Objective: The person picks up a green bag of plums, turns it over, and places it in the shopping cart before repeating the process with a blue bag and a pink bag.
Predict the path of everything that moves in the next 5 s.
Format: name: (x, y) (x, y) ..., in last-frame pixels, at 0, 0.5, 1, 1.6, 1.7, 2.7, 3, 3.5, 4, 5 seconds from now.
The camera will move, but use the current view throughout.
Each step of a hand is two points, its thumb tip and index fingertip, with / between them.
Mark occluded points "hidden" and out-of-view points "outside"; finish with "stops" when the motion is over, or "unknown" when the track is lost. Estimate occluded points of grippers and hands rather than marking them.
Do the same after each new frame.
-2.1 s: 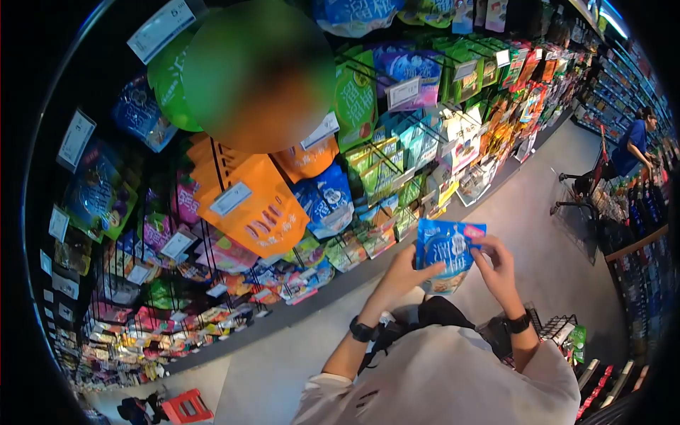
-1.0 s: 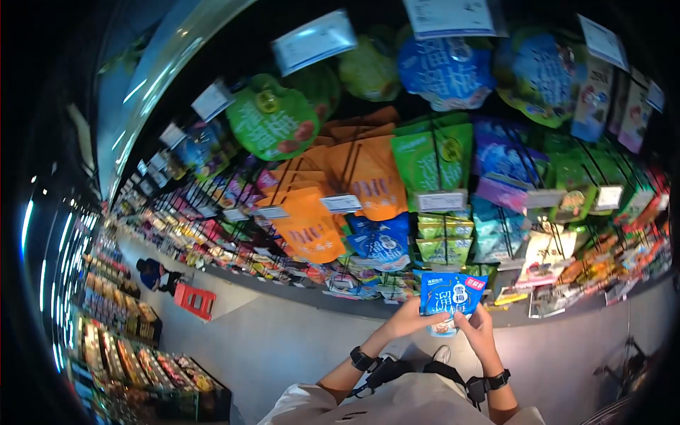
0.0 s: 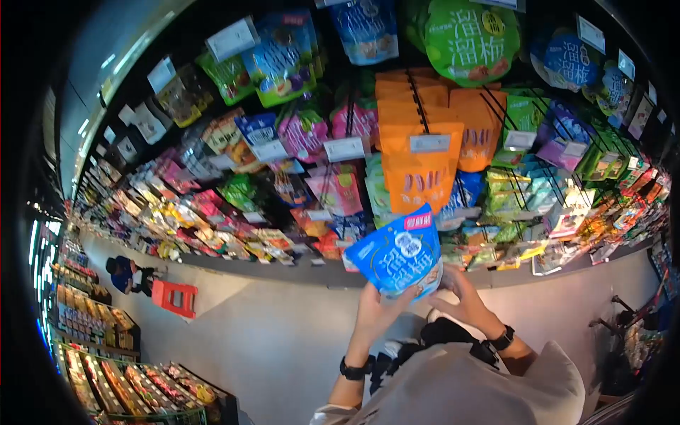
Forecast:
blue rectangular plum pouch: (401, 258) (365, 110) (394, 38) (369, 42) (374, 40) (383, 30) (371, 36) (376, 36) (372, 38) (368, 32)
left hand: (413, 289)/(403, 270) (363, 149)/(301, 119) (403, 65)/(341, 37) (371, 67)/(321, 40) (376, 63)/(327, 34) (388, 51)/(330, 18) (375, 57)/(319, 28) (378, 63)/(323, 24) (375, 61)/(324, 30) (365, 58)/(344, 42)
right hand: (432, 299)/(432, 273) (470, 238)/(463, 233) (487, 214)/(479, 217) (484, 212)/(476, 214) (484, 213)/(477, 214) (490, 223)/(483, 224) (490, 222)/(482, 224) (487, 220)/(480, 222) (484, 222)/(476, 223) (500, 235)/(493, 236)

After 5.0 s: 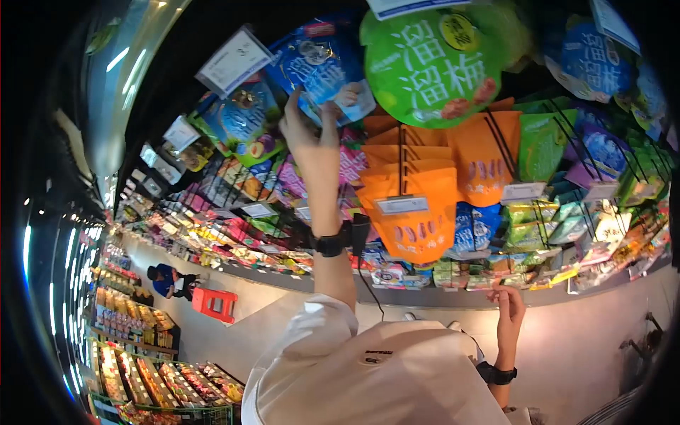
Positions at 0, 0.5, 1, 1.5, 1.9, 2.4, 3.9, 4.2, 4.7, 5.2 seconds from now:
left hand: (324, 109)/(299, 95) (350, 155)/(354, 141) (422, 271)/(422, 272) outside outside outside outside outside outside outside
right hand: (501, 292)/(493, 291) (519, 342)/(515, 336) outside outside outside outside outside outside outside outside

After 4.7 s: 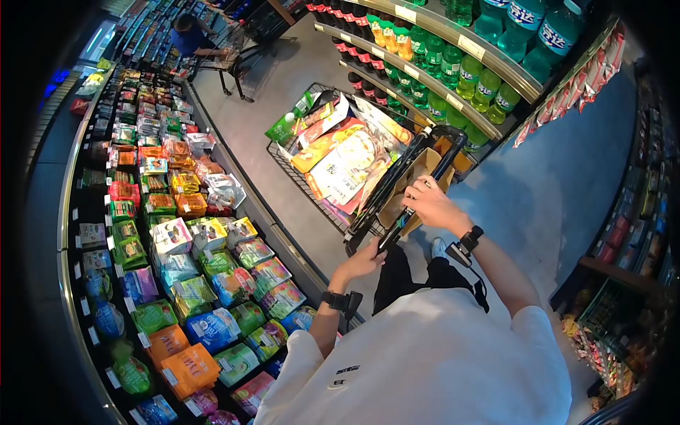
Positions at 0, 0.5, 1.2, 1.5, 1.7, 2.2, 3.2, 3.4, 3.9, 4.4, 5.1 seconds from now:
black shopping cart loaded with snacks: (342, 161) (318, 146) (296, 115) (288, 104) (283, 99) (274, 98) (287, 108) (284, 107) (286, 106) (288, 107) (265, 92)
left hand: (387, 254)/(387, 243) (349, 222)/(351, 215) (329, 162)/(333, 155) (310, 136)/(316, 133) (273, 126)/(277, 124) (256, 123)/(256, 116) (254, 111)/(263, 113) (261, 114)/(268, 116) (275, 122)/(275, 125) (276, 118)/(288, 119) (278, 123)/(283, 120)
right hand: (418, 206)/(410, 206) (375, 174)/(357, 144) (329, 134)/(360, 107) (322, 120)/(348, 94) (315, 112)/(341, 85) (307, 108)/(325, 83) (331, 111)/(337, 114) (328, 110)/(334, 114) (337, 110)/(341, 120) (343, 114)/(352, 111) (320, 112)/(323, 113)

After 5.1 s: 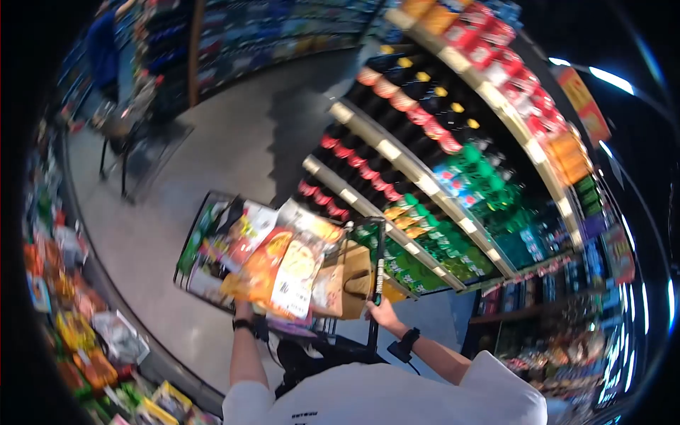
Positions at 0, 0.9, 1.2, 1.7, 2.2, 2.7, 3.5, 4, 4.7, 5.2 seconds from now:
black shopping cart loaded with snacks: (274, 263) (280, 267) (279, 263) (279, 262) (272, 262) (296, 263) (231, 230) stops
round blue plum pouch with green leaf top: hidden hidden hidden hidden (232, 306) (294, 326) (373, 385) outside outside outside
left hand: (248, 290)/(247, 282) (252, 298)/(255, 295) (249, 300)/(249, 303) (246, 303)/(243, 297) (226, 312)/(221, 308) (279, 353)/(285, 351) (420, 405)/(410, 403) outside outside outside
right hand: (367, 302)/(369, 302) (367, 301)/(369, 302) (367, 302)/(369, 304) (365, 300)/(369, 300) (359, 295)/(364, 301) (357, 289)/(353, 292) (365, 372)/(353, 382) outside outside outside

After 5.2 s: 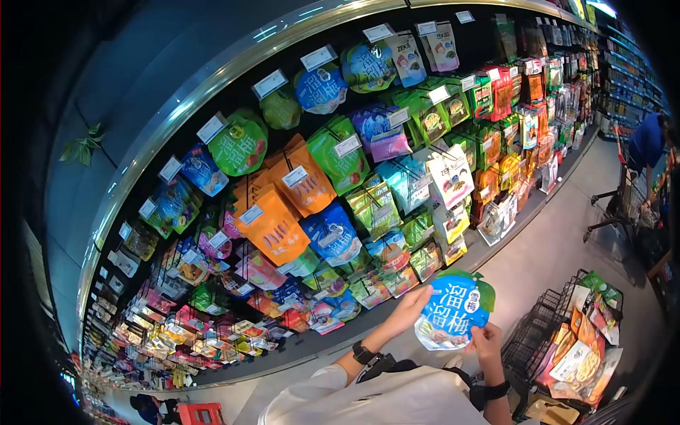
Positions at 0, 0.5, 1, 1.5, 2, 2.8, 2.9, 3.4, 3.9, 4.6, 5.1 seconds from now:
round blue plum pouch with green leaf top: (455, 310) (458, 278) (448, 222) (450, 201) (464, 189) (454, 188) (448, 189) (430, 252) (454, 213) (480, 216) (475, 240)
round blue plum pouch with green leaf top: (321, 88) (321, 88) (321, 88) (321, 88) (325, 87) (379, 122) (405, 143) (419, 214) (429, 222) (456, 219) (463, 218)
left hand: (431, 289)/(442, 293) (435, 252)/(436, 251) (313, 133)/(320, 130) (310, 106)/(304, 106) (323, 89)/(311, 90) (364, 121)/(360, 124) (388, 141)/(384, 143) (415, 234)/(409, 218) (419, 236)/(419, 228) (446, 239)/(447, 227) (448, 235)/(449, 220)
right hand: (472, 329)/(467, 332) (463, 292)/(465, 283) (453, 233)/(456, 231) (457, 208)/(457, 206) (473, 195)/(472, 193) (465, 190)/(458, 186) (460, 190)/(451, 188) (438, 246)/(435, 237) (443, 248)/(442, 244) (468, 240)/(466, 238) (476, 237)/(472, 237)

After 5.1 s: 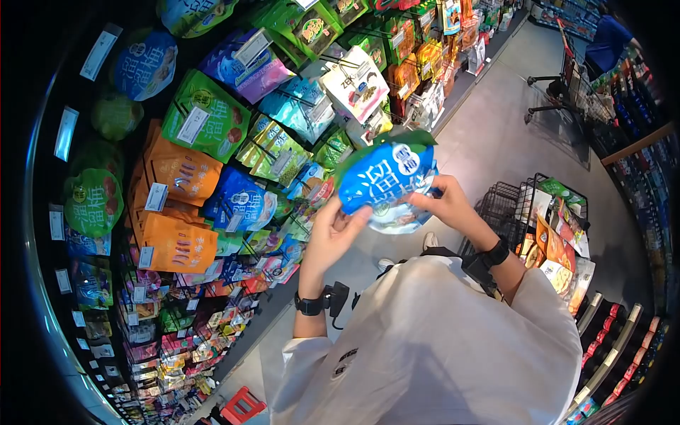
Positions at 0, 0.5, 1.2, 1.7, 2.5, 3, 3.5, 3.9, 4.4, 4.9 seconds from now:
round blue plum pouch with green leaf top: (409, 202) (431, 155) (434, 149) (439, 161) (426, 171) (378, 202) (344, 220) (325, 239) stops
round blue plum pouch with green leaf top: (385, 178) (379, 182) (403, 206) (397, 213) (318, 210) (331, 232) (302, 238) (309, 241) stops
left hand: (367, 213)/(363, 187) (360, 201)/(359, 183) (372, 216)/(376, 198) (357, 218)/(369, 206) (274, 220)/(293, 204) (324, 250)/(325, 232) (302, 263)/(302, 248) (294, 271)/(296, 254) (299, 275)/(302, 259) (279, 255)/(298, 243)
right hand: (410, 199)/(404, 197) (428, 191)/(431, 185) (441, 191)/(442, 200) (440, 197)/(440, 204) (442, 188)/(449, 188) (384, 216)/(378, 204) (342, 238)/(343, 226) (343, 236)/(342, 243) (353, 222)/(348, 241) (347, 231)/(353, 247)

